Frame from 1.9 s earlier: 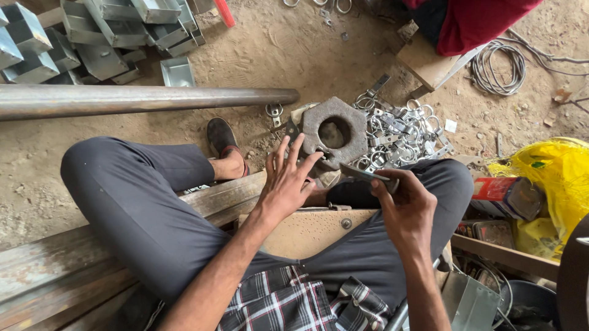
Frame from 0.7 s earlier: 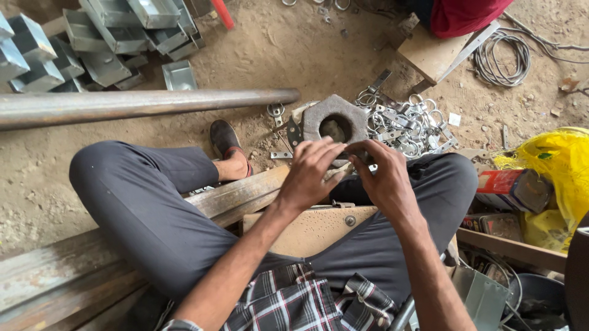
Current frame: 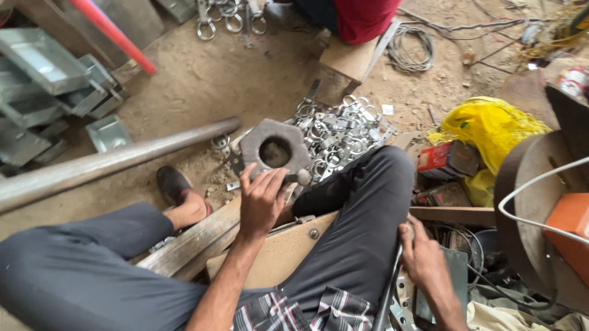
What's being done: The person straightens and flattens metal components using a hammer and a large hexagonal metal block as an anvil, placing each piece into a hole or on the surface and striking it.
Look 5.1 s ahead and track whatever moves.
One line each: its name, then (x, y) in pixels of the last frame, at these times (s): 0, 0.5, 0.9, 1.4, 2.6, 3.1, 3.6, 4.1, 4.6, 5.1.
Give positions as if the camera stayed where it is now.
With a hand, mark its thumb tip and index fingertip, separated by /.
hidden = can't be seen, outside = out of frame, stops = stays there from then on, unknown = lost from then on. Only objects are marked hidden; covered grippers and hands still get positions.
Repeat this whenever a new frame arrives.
steel chisel with mushroomed head: (288, 177) (292, 184) (282, 179) (279, 178) (277, 176) (271, 180) (231, 162) (237, 161) (242, 153) (241, 153)
hammer with dark handle: (395, 271) (393, 276) (418, 268) (364, 243) (330, 215) (310, 202) (375, 238) (374, 226) stops
left hand: (291, 185)/(286, 170) (290, 188)/(290, 174) (294, 185)/(288, 171) (288, 182)/(279, 168) (285, 179)/(275, 165) (282, 177)/(274, 164) (242, 160)/(241, 155) (252, 162)/(246, 157) (257, 157)/(248, 158) (254, 153)/(246, 151)
right hand: (403, 225)/(410, 214) (400, 247)/(418, 223) (420, 256)/(422, 240) (359, 241)/(362, 205) (324, 194)/(323, 170) (310, 195)/(313, 172) (373, 218)/(369, 204) (373, 211)/(365, 204) stops

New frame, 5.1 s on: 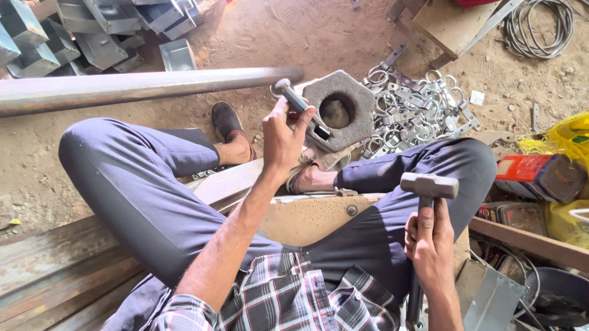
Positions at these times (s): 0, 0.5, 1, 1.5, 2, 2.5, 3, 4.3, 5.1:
steel chisel with mushroomed head: (301, 106) (302, 105) (305, 106) (311, 111) (314, 114) (316, 115) (320, 121) (310, 113) (310, 112)
hammer with dark handle: (424, 226) (424, 226) (423, 225) (392, 167) (345, 91) (366, 105) (347, 130) (344, 173) (339, 167)
left hand: (314, 109)/(307, 106) (318, 110)/(299, 121) (321, 116)/(306, 118) (324, 121)/(312, 113) (324, 121)/(313, 107) (325, 121)/(317, 107) (328, 125)/(320, 114) (327, 116)/(314, 113) (328, 112)/(314, 107)
right hand: (426, 207)/(420, 194) (426, 206)/(423, 190) (423, 206)/(421, 191) (386, 157)/(384, 145) (338, 98)/(341, 54) (348, 108)/(360, 79) (347, 123)/(351, 99) (355, 155)/(345, 162) (342, 149)/(335, 156)

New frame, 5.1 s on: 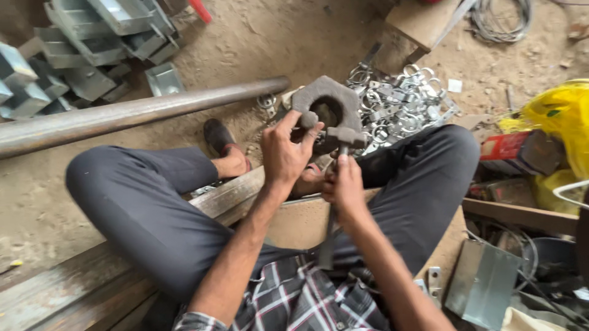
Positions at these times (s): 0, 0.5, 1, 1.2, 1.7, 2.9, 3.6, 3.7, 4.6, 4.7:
hammer with dark handle: (340, 175) (370, 176) (365, 185) (328, 181) (336, 181) (400, 165) (446, 163) (347, 154) (468, 133) (412, 157)
left hand: (326, 125)/(311, 122) (325, 129)/(309, 121) (320, 120)/(306, 119) (318, 121)/(306, 119) (318, 123)/(304, 120) (325, 142)/(314, 127) stops
right hand: (341, 157)/(334, 165) (370, 157)/(364, 164) (371, 165)/(361, 164) (340, 160)/(335, 166) (340, 157)/(330, 159) (378, 154)/(379, 162) (411, 153)/(417, 147) (339, 156)/(343, 155) (428, 138)/(418, 145) (383, 149)/(383, 151)

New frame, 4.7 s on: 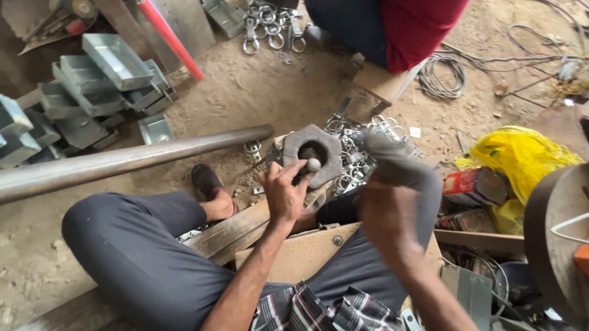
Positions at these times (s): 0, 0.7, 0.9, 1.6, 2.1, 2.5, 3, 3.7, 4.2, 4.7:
steel chisel with mushroomed head: (307, 171) (308, 175) (304, 167) (292, 173) (295, 233) (297, 273) stops
hammer with dark handle: (391, 188) (357, 178) (383, 218) (397, 232) (399, 233) (399, 232) (396, 231) (395, 228) (394, 226) (363, 199)
small metal ring clamp: (311, 177) (311, 177) (311, 177) (311, 177) (311, 177) (311, 177) (301, 172) (305, 166) (303, 161) (298, 158)
left hand: (315, 177)/(304, 162) (316, 174)/(309, 160) (318, 177)/(313, 163) (296, 166)/(297, 176) (311, 267)/(309, 250) (302, 239)/(300, 229) (301, 174)/(298, 159) (299, 166)/(302, 161) (300, 169)/(306, 160) (297, 183)/(302, 161)
right hand: (367, 183)/(367, 185) (351, 182)/(359, 179) (376, 205)/(375, 209) (398, 215)/(386, 229) (399, 214)/(389, 230) (398, 213)/(388, 229) (396, 213)/(386, 229) (393, 209)/(385, 227) (391, 208)/(384, 227) (356, 189)/(355, 200)

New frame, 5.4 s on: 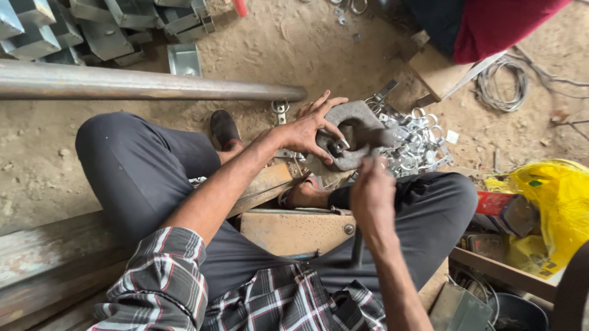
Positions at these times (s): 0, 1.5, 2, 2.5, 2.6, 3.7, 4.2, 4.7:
hammer with dark handle: (369, 173) (396, 163) (375, 174) (365, 172) (377, 174) (363, 175) (420, 252) (415, 247)
small metal ring clamp: (338, 147) (338, 147) (340, 144) (337, 141) (337, 147) (333, 144) (343, 112) (326, 152)
left hand: (325, 167)/(337, 144) (328, 167)/(339, 144) (326, 164)/(338, 142) (325, 165)/(338, 140) (324, 165)/(336, 140) (323, 166)/(335, 142) (348, 120)/(353, 123) (329, 167)/(342, 147)
right hand: (368, 158)/(365, 168) (390, 156)/(384, 162) (379, 160)/(373, 167) (372, 156)/(364, 163) (379, 153)/(372, 161) (369, 157)/(358, 174) (424, 237)/(406, 241) (423, 232)/(403, 239)

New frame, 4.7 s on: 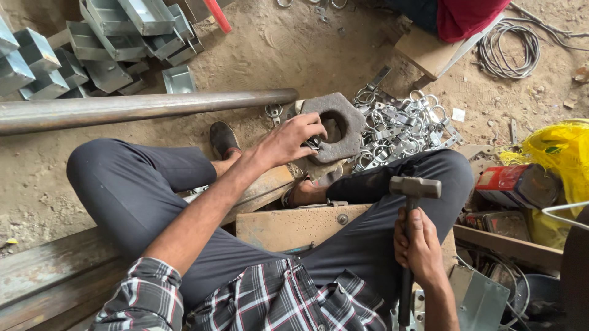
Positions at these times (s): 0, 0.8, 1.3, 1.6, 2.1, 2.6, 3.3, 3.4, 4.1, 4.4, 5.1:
steel chisel with mushroomed head: (298, 249) (304, 249) (313, 177) (306, 128) (318, 130) (312, 131) (316, 128) (320, 127) (315, 125) (313, 131) (308, 134)
hammer with dark handle: (410, 225) (415, 225) (417, 225) (414, 222) (414, 218) (381, 147) (376, 137) (377, 135) (366, 145) (368, 145) (352, 160)
large hexagonal metal block: (332, 127) (332, 127) (332, 127) (332, 127) (332, 127) (334, 123) (333, 123) (335, 120) (326, 120) (325, 120) (320, 120)
left hand: (316, 157)/(325, 136) (299, 251)/(299, 238) (313, 185)/(317, 174) (316, 139)/(315, 116) (323, 141)/(322, 121) (322, 146)/(322, 138) (313, 138)/(313, 136) (314, 136)/(313, 133) (321, 137)/(319, 131) (321, 142)/(318, 134) (323, 143)/(323, 132)
right hand: (416, 210)/(399, 220) (420, 206)/(403, 218) (423, 207)/(405, 219) (421, 205)/(404, 217) (419, 199)/(402, 211) (387, 126)/(375, 119) (378, 120)/(367, 112) (376, 121)/(367, 111) (371, 129)/(359, 119) (372, 127)/(359, 118) (345, 154)/(347, 158)

